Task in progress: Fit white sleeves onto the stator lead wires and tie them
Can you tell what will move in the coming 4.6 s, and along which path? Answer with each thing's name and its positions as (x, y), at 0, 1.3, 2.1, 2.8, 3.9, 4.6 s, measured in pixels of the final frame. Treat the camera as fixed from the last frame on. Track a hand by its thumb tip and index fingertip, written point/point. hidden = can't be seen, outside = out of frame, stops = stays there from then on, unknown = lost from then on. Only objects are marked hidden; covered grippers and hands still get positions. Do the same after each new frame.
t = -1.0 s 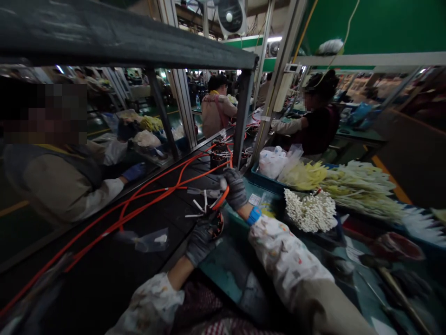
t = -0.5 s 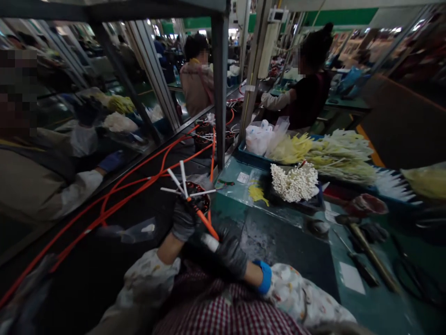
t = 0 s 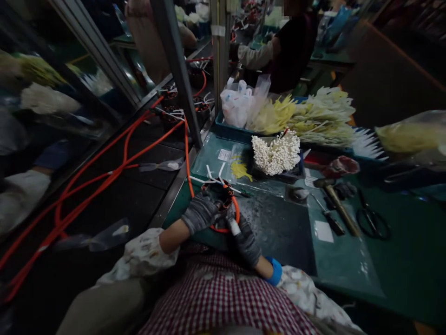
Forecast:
left hand: (220, 210)/(219, 209) (229, 211)/(239, 212) (239, 204)/(237, 198) (230, 203)/(232, 199) (218, 163)/(224, 158) (213, 209)/(217, 207)
right hand: (229, 216)/(222, 214) (241, 198)/(238, 201) (242, 211)/(240, 209) (242, 197)/(244, 198) (238, 196)/(237, 196) (246, 193)/(243, 197)

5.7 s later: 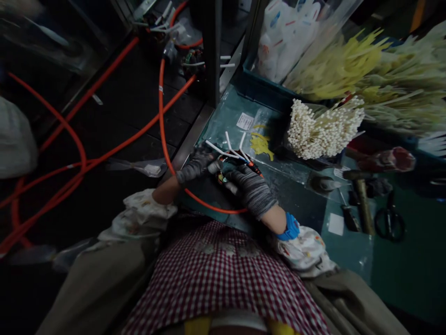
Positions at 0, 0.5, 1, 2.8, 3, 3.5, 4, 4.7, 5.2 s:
stator with orange cable and white-sleeved leads: (229, 172) (239, 184) (238, 184) (247, 186) (248, 185) (234, 185) (238, 186) (233, 192) (235, 193)
small white squeeze bottle: (330, 184) (330, 184) (330, 184) (330, 184) (330, 184) (327, 184) (300, 197) (253, 219) (255, 218)
right hand: (226, 182)/(222, 178) (230, 200)/(223, 196) (233, 203)/(227, 199) (243, 205)/(254, 184) (242, 203)/(251, 185) (334, 193)/(344, 191) unknown

